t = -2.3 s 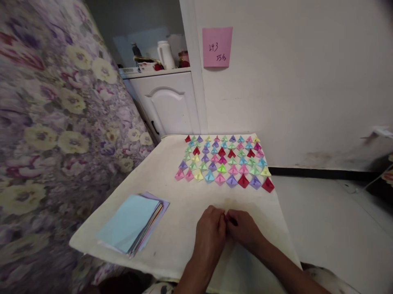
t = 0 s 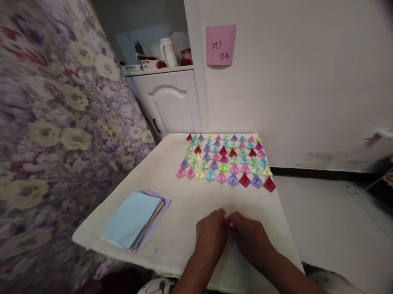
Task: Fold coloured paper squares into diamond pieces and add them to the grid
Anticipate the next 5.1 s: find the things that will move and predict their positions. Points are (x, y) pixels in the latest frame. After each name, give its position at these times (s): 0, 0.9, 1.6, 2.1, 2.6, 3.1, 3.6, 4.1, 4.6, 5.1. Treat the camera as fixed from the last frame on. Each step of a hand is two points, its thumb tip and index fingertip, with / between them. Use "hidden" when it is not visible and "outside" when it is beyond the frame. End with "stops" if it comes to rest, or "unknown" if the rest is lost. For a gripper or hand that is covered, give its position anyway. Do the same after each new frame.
pink folded paper piece: (228, 222) (226, 224) (225, 224) (225, 224) (226, 225) (224, 214) (220, 212) (222, 212) stops
left hand: (224, 222)/(225, 222) (217, 225)/(223, 230) (221, 225)/(224, 231) (223, 225)/(227, 233) (221, 226)/(222, 235) (221, 222)/(219, 209) (218, 215)/(222, 208) (219, 219)/(225, 207) (221, 215)/(226, 207) (222, 209)/(226, 211)
right hand: (233, 225)/(228, 227) (236, 225)/(233, 229) (234, 223)/(233, 229) (233, 222)/(233, 228) (236, 223)/(235, 229) (238, 217)/(231, 221) (232, 217)/(226, 221) (236, 214)/(225, 209) (236, 215)/(224, 216) (235, 217)/(222, 217)

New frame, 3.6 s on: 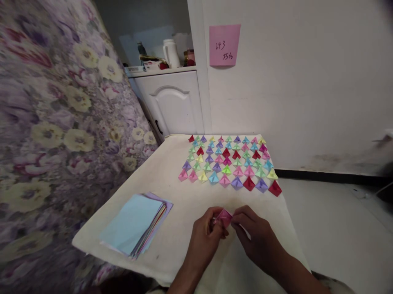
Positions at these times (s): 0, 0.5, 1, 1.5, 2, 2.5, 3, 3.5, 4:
left hand: (222, 221)/(227, 214) (223, 226)/(230, 212) (226, 221)/(231, 212) (226, 215)/(231, 217) (226, 216)/(231, 216) (229, 216)/(233, 213) stops
right hand: (238, 224)/(231, 227) (242, 220)/(230, 215) (241, 222)/(229, 222) (240, 223)/(227, 223) (243, 226)/(229, 225) (243, 223)/(232, 218) (237, 218)/(235, 215) (237, 215)/(233, 214) (237, 215)/(233, 212)

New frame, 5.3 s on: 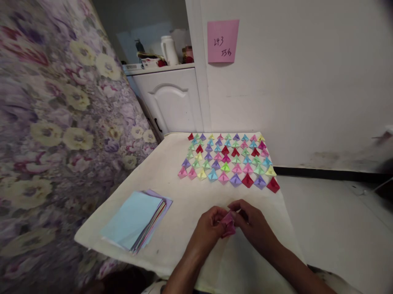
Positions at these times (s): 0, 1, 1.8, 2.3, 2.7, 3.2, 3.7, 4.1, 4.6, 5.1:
left hand: (233, 221)/(230, 219) (226, 222)/(233, 221) (228, 215)/(232, 225) (229, 216)/(231, 230) (228, 216)/(232, 226) (225, 218)/(230, 225) (223, 220)/(228, 224) (224, 218)/(229, 216) (226, 219)/(231, 221) (221, 220)/(226, 216)
right hand: (234, 213)/(230, 210) (236, 212)/(231, 212) (234, 217)/(233, 219) (236, 216)/(233, 220) (235, 215)/(233, 218) (234, 213)/(233, 216) (233, 214)/(233, 217) (233, 217)/(232, 216) (235, 218)/(232, 221) (240, 216)/(236, 217)

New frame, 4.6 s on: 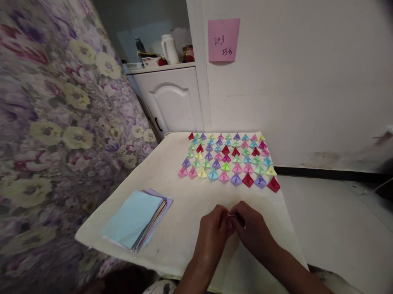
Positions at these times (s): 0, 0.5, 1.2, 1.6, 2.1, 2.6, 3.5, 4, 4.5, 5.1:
pink folded paper piece: (230, 224) (231, 222) (231, 220) (232, 221) (232, 222) (229, 221) (230, 219) (230, 219) (229, 219) (228, 211)
left hand: (227, 218)/(231, 220) (222, 219)/(227, 215) (228, 227)/(231, 228) (230, 225)/(233, 231) (226, 227)/(231, 232) (227, 227)/(228, 231) (228, 223)/(228, 229) (228, 224)/(227, 228) (228, 224)/(228, 230) (229, 218)/(221, 197)
right hand: (235, 218)/(233, 220) (240, 216)/(237, 216) (238, 215)/(237, 217) (237, 216)/(236, 217) (242, 221)/(235, 222) (238, 223)/(235, 223) (238, 221)/(238, 225) (239, 219)/(238, 224) (235, 220)/(238, 225) (238, 215)/(235, 218)

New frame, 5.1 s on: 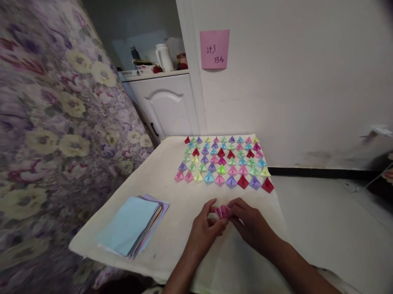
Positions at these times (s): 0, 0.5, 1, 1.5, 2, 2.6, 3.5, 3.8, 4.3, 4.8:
pink folded paper piece: (223, 213) (223, 211) (223, 212) (225, 207) (228, 211) (227, 214) (229, 215) stops
left hand: (224, 220)/(217, 200) (225, 217)/(222, 204) (224, 215)/(224, 203) (221, 209)/(222, 196) (225, 208)/(228, 202) (225, 210)/(228, 207) (231, 214)/(231, 217) (231, 212)/(230, 216) (231, 215)/(231, 217) (234, 217)/(231, 217)
right hand: (233, 217)/(230, 220) (234, 220)/(226, 206) (231, 222)/(226, 206) (234, 207)/(230, 198) (231, 208)/(230, 206) (234, 221)/(228, 207) (232, 218)/(228, 206) (231, 218)/(228, 207) (233, 222)/(227, 209) (233, 218)/(231, 212)

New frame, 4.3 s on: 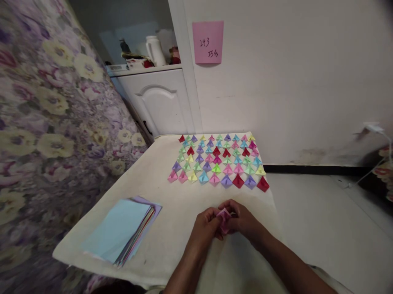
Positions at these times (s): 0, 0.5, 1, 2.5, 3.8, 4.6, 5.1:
pink folded paper piece: (223, 219) (224, 219) (225, 218) (224, 221) (224, 227) stops
left hand: (225, 217)/(225, 219) (228, 220)/(226, 219) (226, 218)/(227, 218) (223, 220)/(224, 220) (214, 222)/(217, 226) (214, 224)/(218, 228) (218, 228)/(221, 232)
right hand: (227, 225)/(221, 211) (227, 220)/(225, 214) (227, 218)/(227, 214) (225, 219)/(225, 216) (232, 227)/(225, 225) (228, 226)/(225, 226) (231, 225)/(228, 226)

